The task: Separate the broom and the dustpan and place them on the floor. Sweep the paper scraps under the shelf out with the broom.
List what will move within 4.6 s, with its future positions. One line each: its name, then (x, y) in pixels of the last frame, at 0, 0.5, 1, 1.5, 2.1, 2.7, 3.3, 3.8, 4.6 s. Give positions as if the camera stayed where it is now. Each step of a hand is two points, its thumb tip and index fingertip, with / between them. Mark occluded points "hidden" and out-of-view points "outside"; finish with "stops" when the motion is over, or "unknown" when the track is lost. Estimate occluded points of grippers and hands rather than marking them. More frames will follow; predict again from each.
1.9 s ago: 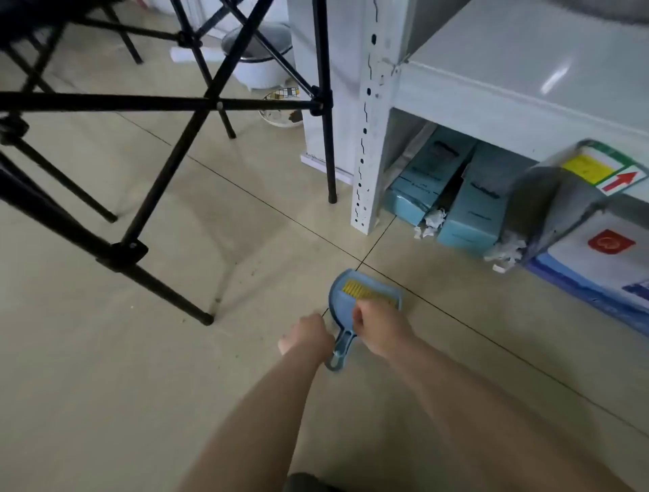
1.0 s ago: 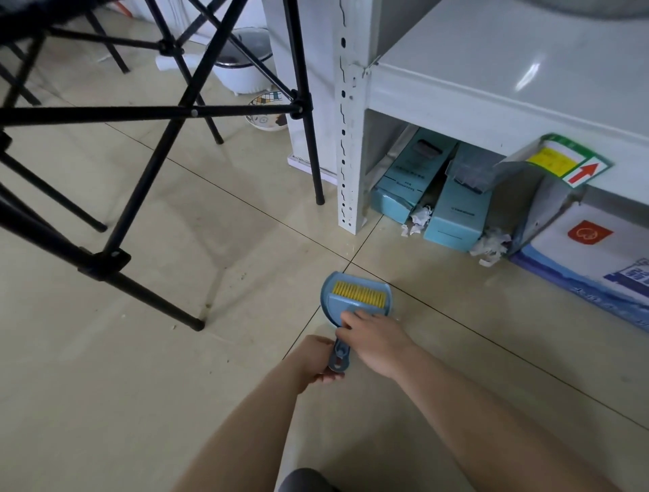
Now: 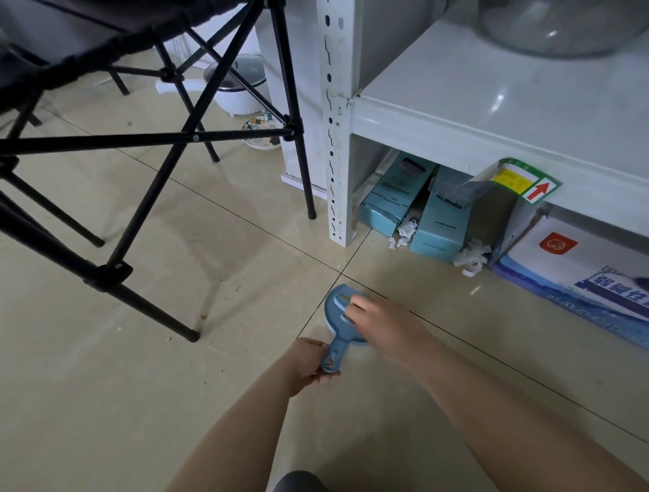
blue dustpan: (345, 319) (343, 309) (315, 302) (282, 308) (293, 306) (291, 284) stops
small blue broom with yellow bristles: (348, 302) (394, 276) (389, 282) (395, 320) (445, 303) (429, 245) (420, 193) (426, 194) hidden
long teal box: (443, 218) (443, 218) (443, 218) (443, 218) (443, 218) (443, 218) (443, 218) (443, 218) (459, 216)
left hand: (327, 353)/(337, 359) (325, 351)/(331, 351) (293, 341)/(295, 339) (253, 360)/(247, 350) (300, 359)/(288, 334) (369, 351)/(372, 319) (366, 349)/(371, 326) (361, 309)/(368, 296) (360, 307)/(367, 287)
right hand: (371, 350)/(362, 330) (401, 275)/(410, 285) (398, 286)/(405, 294) (415, 324)/(414, 322) (451, 308)/(461, 325) (447, 243)/(444, 252) (434, 190)/(430, 202) (436, 192)/(435, 198) (427, 211)/(426, 208)

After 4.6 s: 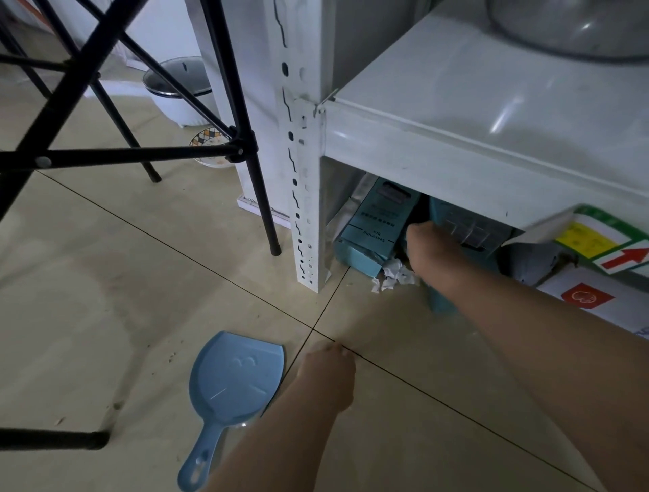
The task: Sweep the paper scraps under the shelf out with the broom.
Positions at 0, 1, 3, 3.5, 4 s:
small blue broom with yellow bristles: hidden (392, 282) hidden (459, 344) (563, 314)
white paper scraps: (393, 275) (381, 298) hidden (419, 380) (428, 378)
long teal box: (461, 259) (499, 287) stops
left hand: (338, 382)/(347, 348) (350, 346)/(351, 343) (540, 178)/(556, 185) (579, 166)/(566, 186) (574, 168)/(562, 183)
right hand: (421, 252)/(419, 246) (420, 286)/(414, 285) unknown

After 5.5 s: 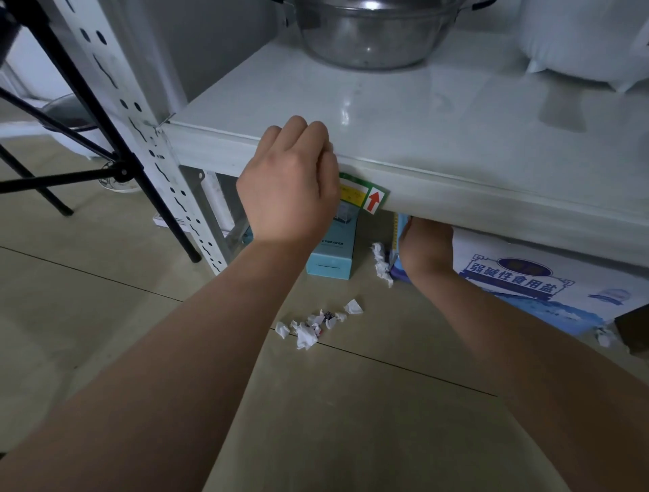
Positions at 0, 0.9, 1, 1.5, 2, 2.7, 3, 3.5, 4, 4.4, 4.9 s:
small blue broom with yellow bristles: (400, 239) (374, 246) (372, 253) (368, 273) (368, 279) (371, 277) (369, 308) (302, 306) (288, 316) (316, 328) (381, 348)
white paper scraps: (312, 327) (312, 327) (312, 327) (312, 327) (312, 327) (339, 324) (343, 332) (316, 335) (369, 340) (386, 347) (398, 351)
right hand: (417, 231)/(416, 229) (395, 254)/(390, 247) (393, 260)/(390, 254) (392, 285)/(387, 278) (386, 295)/(383, 287) (391, 289)/(384, 281) (392, 317)/(387, 319) (336, 296)/(325, 307) (315, 311)/(311, 326) (353, 321)/(350, 328) (418, 342)/(415, 349)

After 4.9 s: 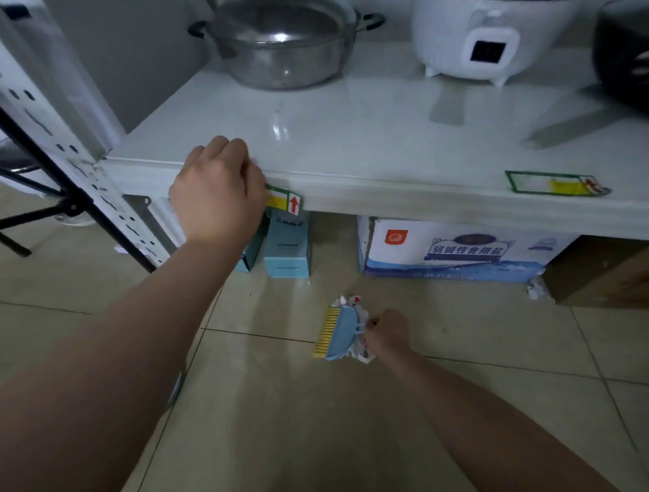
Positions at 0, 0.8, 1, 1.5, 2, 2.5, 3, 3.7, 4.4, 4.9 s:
small blue broom with yellow bristles: (339, 333) (377, 324) (367, 318) (377, 316) (448, 342) (555, 322) (611, 283) (584, 264) (567, 267) (555, 266)
white paper scraps: (355, 333) (400, 353) (395, 352) (391, 354) (446, 373) stops
white and blue carton: (463, 250) (463, 250) (463, 250) (463, 250) (463, 250) (463, 250) (463, 250) (463, 250) (483, 266) (505, 261)
left hand: (239, 162)/(238, 180) (368, 177)/(377, 157) (426, 190)/(438, 169) (430, 178)/(432, 178) (509, 189)/(519, 160) (644, 188)/(619, 207) outside/(628, 198) (643, 145)/outside outside/(637, 169) outside/(648, 158)
right hand: (370, 322)/(370, 329) (415, 321)/(408, 332) (403, 316)/(394, 324) (404, 318)/(403, 322) (490, 341)/(488, 352) (596, 319)/(588, 333) outside/(627, 296) (612, 261)/(608, 267) (587, 267)/(574, 263) (571, 252)/(558, 255)

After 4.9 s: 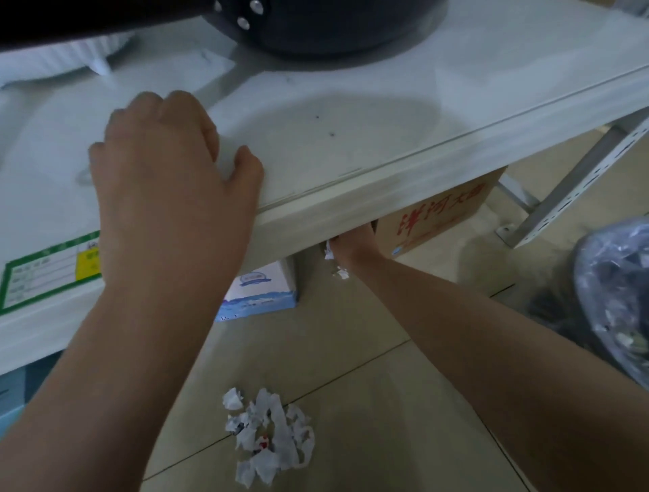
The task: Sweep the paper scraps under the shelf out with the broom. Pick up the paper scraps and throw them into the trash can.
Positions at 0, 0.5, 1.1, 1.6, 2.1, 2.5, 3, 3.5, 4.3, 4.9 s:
small blue broom with yellow bristles: (326, 252) (325, 250) (327, 275) (343, 285) (329, 288) (340, 318) (316, 346) (269, 413) (312, 396) (428, 452)
white paper scraps: (268, 436) (268, 436) (268, 436) (268, 436) (268, 436) (268, 436) (278, 432) (259, 460) outside outside
left hand: (243, 134)/(211, 151) (242, 131)/(218, 161) (239, 134)/(219, 171) (240, 138)/(224, 172) (226, 142)/(211, 180) (227, 135)/(216, 169) (213, 135)/(212, 165) (209, 135)/(212, 168) (191, 158)/(185, 223) (417, 394)/(441, 360)
right hand: (334, 228)/(329, 234) (342, 260)/(345, 259) (358, 286)/(350, 280) (366, 307)/(360, 305) (360, 302)/(354, 291) (361, 337)/(355, 331) (340, 368)/(338, 358) (300, 433)/(299, 424) (335, 371)/(334, 376) (453, 388)/(438, 380)

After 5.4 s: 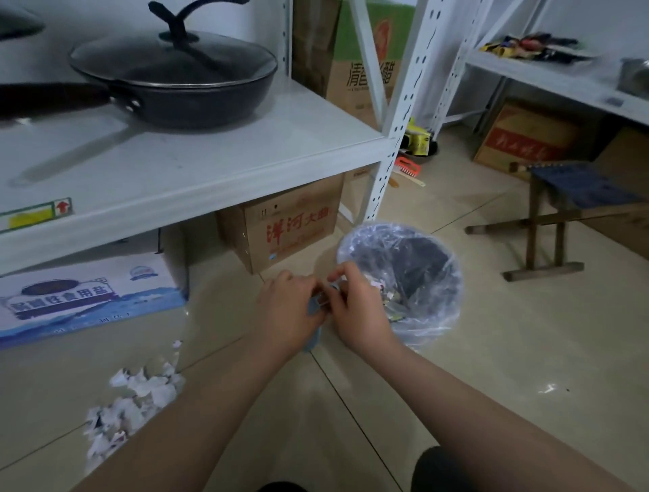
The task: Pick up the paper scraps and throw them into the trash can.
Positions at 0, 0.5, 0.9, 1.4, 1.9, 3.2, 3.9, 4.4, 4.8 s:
small blue broom with yellow bristles: (315, 323) (301, 319) (268, 359) (174, 390) (93, 413) (54, 440) (50, 444) (5, 337) (156, 271)
white paper scraps: (130, 408) (130, 408) (130, 408) (130, 408) (130, 408) (113, 425) (95, 432) (87, 319) (208, 286)
gray trash can with plastic liner: (401, 284) (401, 284) (409, 284) (297, 299) (270, 301) stops
left hand: (330, 301)/(325, 291) (307, 298)/(301, 301) (270, 341)/(262, 346) (177, 354)/(165, 361) (87, 369)/(76, 372) (24, 433)/(22, 438) (35, 412)/(32, 426) outside (167, 267)/(160, 270)
right hand: (329, 285)/(331, 281) (310, 285)/(322, 284) (344, 303)/(345, 279) (222, 343)/(208, 313) (189, 353)/(170, 319) (115, 468)/(134, 390) (96, 438)/(96, 409) (98, 334)/(92, 300) (210, 294)/(208, 271)

